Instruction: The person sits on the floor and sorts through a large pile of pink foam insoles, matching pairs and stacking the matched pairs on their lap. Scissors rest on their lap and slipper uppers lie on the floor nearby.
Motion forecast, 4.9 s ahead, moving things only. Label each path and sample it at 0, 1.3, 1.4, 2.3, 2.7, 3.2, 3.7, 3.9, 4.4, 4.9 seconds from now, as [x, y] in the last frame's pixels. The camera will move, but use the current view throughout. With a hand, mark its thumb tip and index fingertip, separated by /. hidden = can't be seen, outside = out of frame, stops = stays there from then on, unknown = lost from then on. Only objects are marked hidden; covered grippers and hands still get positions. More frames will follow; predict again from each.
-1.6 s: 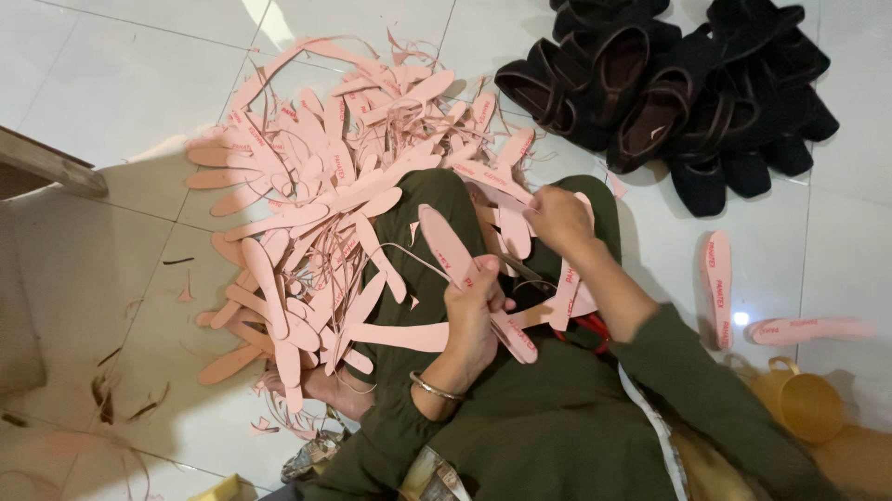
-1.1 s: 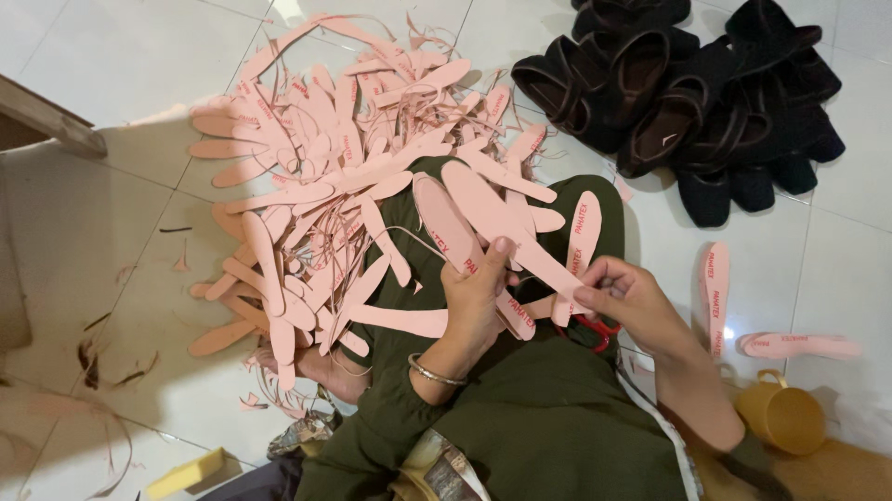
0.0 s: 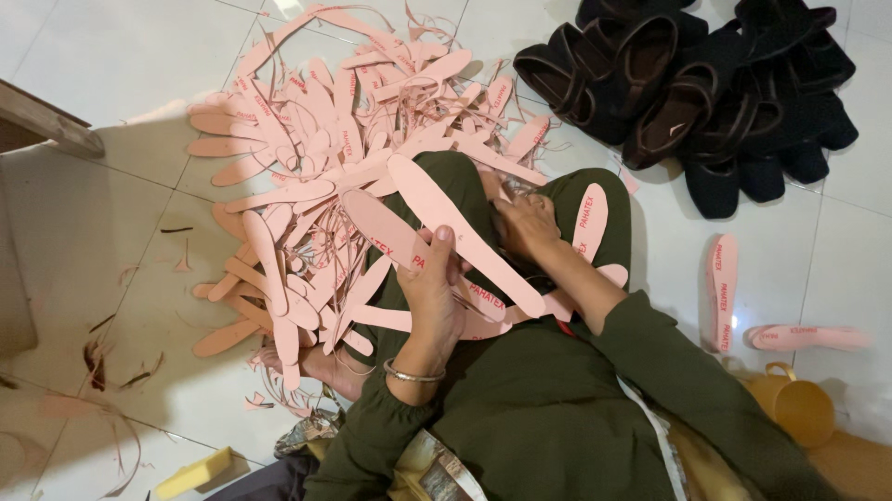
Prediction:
stack of pink insoles: [422, 257] [544, 361] [544, 361] [462, 256] [476, 239] [490, 251] [488, 251] [481, 249] [464, 251] [486, 253]
pink foam insole: [464, 234] [581, 327] [579, 308] [526, 246] [531, 249] [547, 260] [544, 254] [534, 249] [513, 244] [537, 243]
pink foam insole: hidden [581, 285] [606, 343] [692, 214] [616, 229] [613, 235] [621, 225] [610, 225] [581, 252] [614, 223]
left hand: [442, 230]/[444, 236] [548, 315]/[544, 320] [553, 318]/[554, 324] [490, 264]/[483, 256] [511, 237]/[513, 236] [527, 250]/[526, 243] [525, 248]/[524, 244] [514, 246]/[515, 241] [490, 240]/[495, 234] [519, 240]/[522, 233]
right hand: [503, 222]/[491, 195] [591, 269]/[567, 276] [581, 279]/[567, 282] [698, 217]/[693, 206] [628, 239]/[620, 220] [620, 244]/[613, 223] [630, 233]/[621, 206] [622, 230]/[606, 208] [572, 239]/[561, 247] [556, 263]/[550, 259]

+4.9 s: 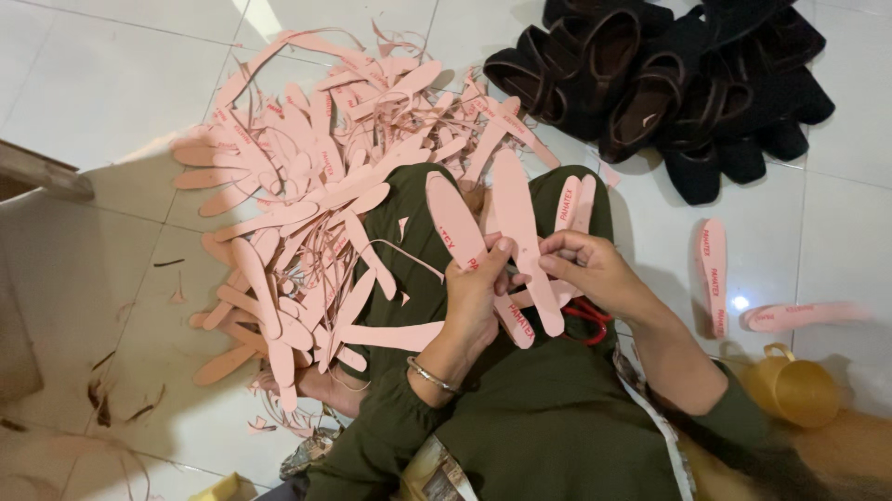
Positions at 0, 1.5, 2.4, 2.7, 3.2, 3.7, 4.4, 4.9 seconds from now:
stack of pink insoles: [474, 259] [602, 271] [604, 278] [598, 274] [588, 275] [581, 271] [589, 269] [585, 264]
bunch of pink insoles and trimmings: hidden [316, 173] [339, 184] [315, 146] [251, 73] [382, 190] [330, 222] [330, 222]
left hand: [504, 243]/[508, 236] [366, 186]/[293, 181] [388, 208]/[319, 171] [365, 178]/[279, 134] [306, 66]/outside [409, 198]/[359, 137] [485, 194]/[483, 177] [487, 196]/[481, 188]
right hand: [544, 262]/[539, 258] [571, 318]/[579, 310] [570, 332]/[576, 321] [566, 326]/[570, 315] [555, 318]/[558, 303] [551, 318]/[555, 305] [557, 316]/[559, 303] [554, 308]/[557, 296]

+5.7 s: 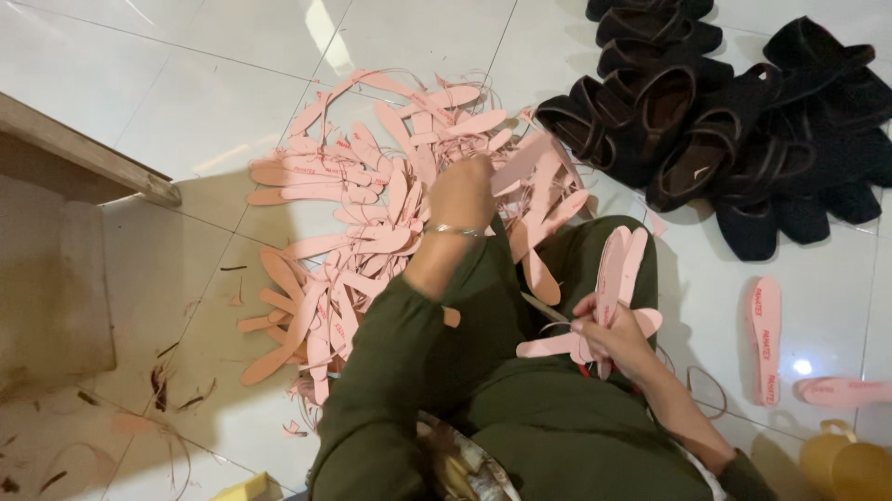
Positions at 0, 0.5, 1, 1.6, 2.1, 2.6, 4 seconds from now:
stack of pink insoles: [609, 292] [631, 272] [639, 277] [717, 270] [731, 282] [731, 268] [668, 302]
pink foam insole: [519, 164] [562, 238] [575, 247] [656, 236] [676, 233] [675, 227] [608, 274]
left hand: [497, 194]/[488, 178] [551, 280]/[545, 257] [562, 295]/[557, 272] [495, 252]/[473, 224] [398, 279]/[396, 265] [394, 285]/[380, 283] [533, 284]/[518, 220]
right hand: [577, 325]/[579, 313] [584, 301]/[580, 293] [584, 308]/[587, 301] [649, 300]/[654, 290] [677, 294]/[678, 290] [675, 290]/[678, 285] [614, 330]/[618, 321]

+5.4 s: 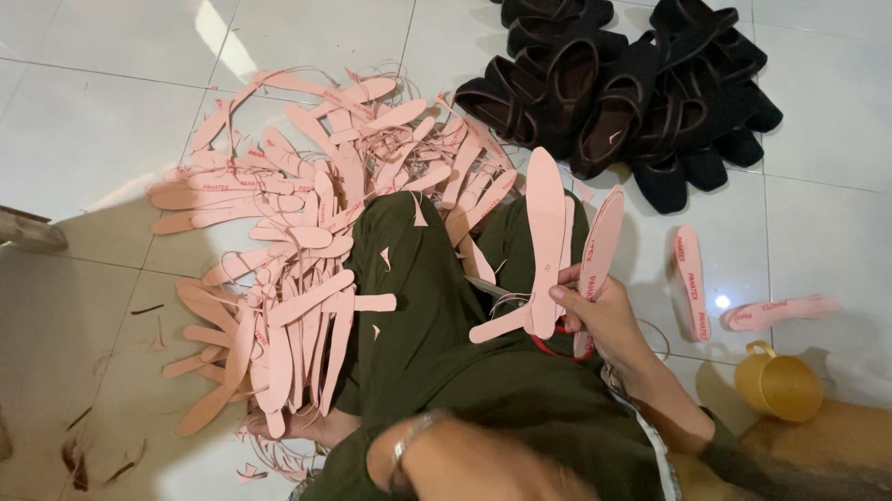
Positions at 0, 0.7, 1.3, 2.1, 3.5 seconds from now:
stack of pink insoles: [596, 262] [536, 287] [546, 264] [645, 241] [536, 287]
pink foam insole: [545, 239] [467, 247] [497, 261] [511, 260] [483, 322]
left hand: outside/[620, 465] [502, 265]/[497, 244] [526, 298]/[526, 285] [505, 267]/[508, 251] [513, 290]/[519, 276]
right hand: [555, 291]/[559, 283] [537, 325]/[537, 271] [576, 286]/[589, 219] [646, 253]/[623, 248] [551, 305]/[551, 299]

